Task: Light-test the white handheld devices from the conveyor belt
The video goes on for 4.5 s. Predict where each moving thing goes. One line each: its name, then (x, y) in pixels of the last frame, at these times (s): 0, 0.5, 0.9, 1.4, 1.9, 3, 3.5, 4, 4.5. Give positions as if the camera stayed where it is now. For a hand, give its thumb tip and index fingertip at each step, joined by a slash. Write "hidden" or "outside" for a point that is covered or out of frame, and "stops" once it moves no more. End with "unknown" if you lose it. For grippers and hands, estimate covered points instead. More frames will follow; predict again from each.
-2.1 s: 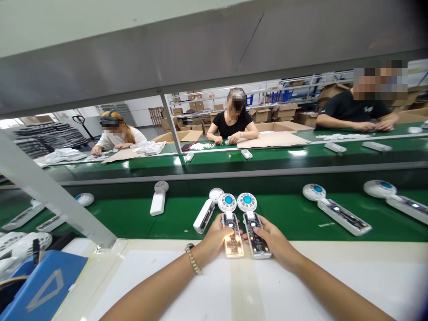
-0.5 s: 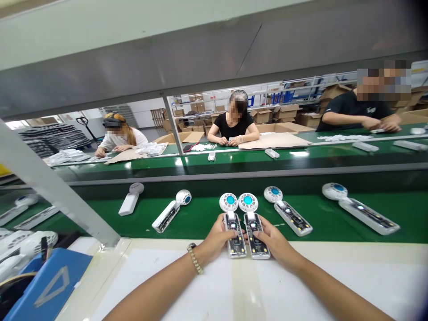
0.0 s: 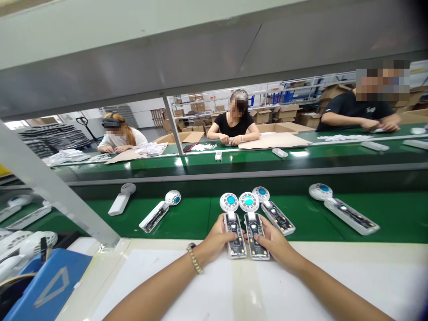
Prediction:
white handheld device with round blue-centered head: (234, 228) (233, 230) (232, 231) (204, 217) (157, 212) stops
white handheld device with round blue-centered head: (255, 229) (255, 232) (256, 232) (277, 227) (116, 210) stops
white handheld device with round blue-centered head: (275, 213) (275, 213) (275, 213) (275, 213) (217, 214) (217, 218) (232, 232) stops
white handheld device with round blue-centered head: (344, 210) (344, 210) (344, 210) (344, 210) (278, 205) (257, 220) (254, 231) stops
left hand: (240, 238)/(234, 218) (241, 241)/(235, 218) (241, 241)/(237, 218) (205, 198)/(210, 208) (225, 217)/(218, 206) (232, 227)/(225, 208) (236, 233)/(232, 221) (240, 237)/(235, 221) (240, 237)/(235, 221)
right hand: (253, 232)/(249, 216) (254, 237)/(252, 215) (257, 237)/(251, 215) (275, 204)/(265, 212) (288, 209)/(283, 202) (261, 225)/(257, 216) (255, 229)/(253, 215) stops

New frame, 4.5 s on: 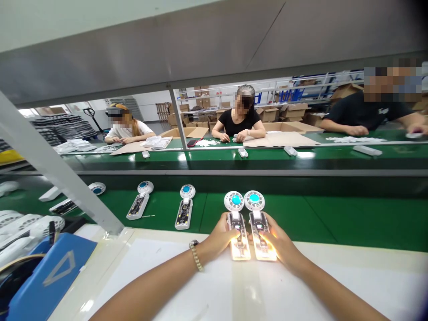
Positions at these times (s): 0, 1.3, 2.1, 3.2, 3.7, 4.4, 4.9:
white handheld device with round blue-centered head: (238, 228) (238, 228) (238, 228) (230, 237) (212, 205) stops
white handheld device with round blue-centered head: (260, 227) (259, 228) (260, 228) (280, 238) (269, 207) stops
left hand: (242, 233)/(237, 217) (245, 237)/(238, 217) (245, 237)/(238, 216) (231, 208)/(239, 223) (237, 229)/(243, 219) (249, 257)/(256, 254) (248, 257)/(257, 255)
right hand: (258, 227)/(256, 213) (258, 230)/(254, 214) (258, 231)/(255, 215) (284, 205)/(270, 221) (268, 223)/(265, 215) (254, 249)/(254, 256) (254, 249)/(252, 255)

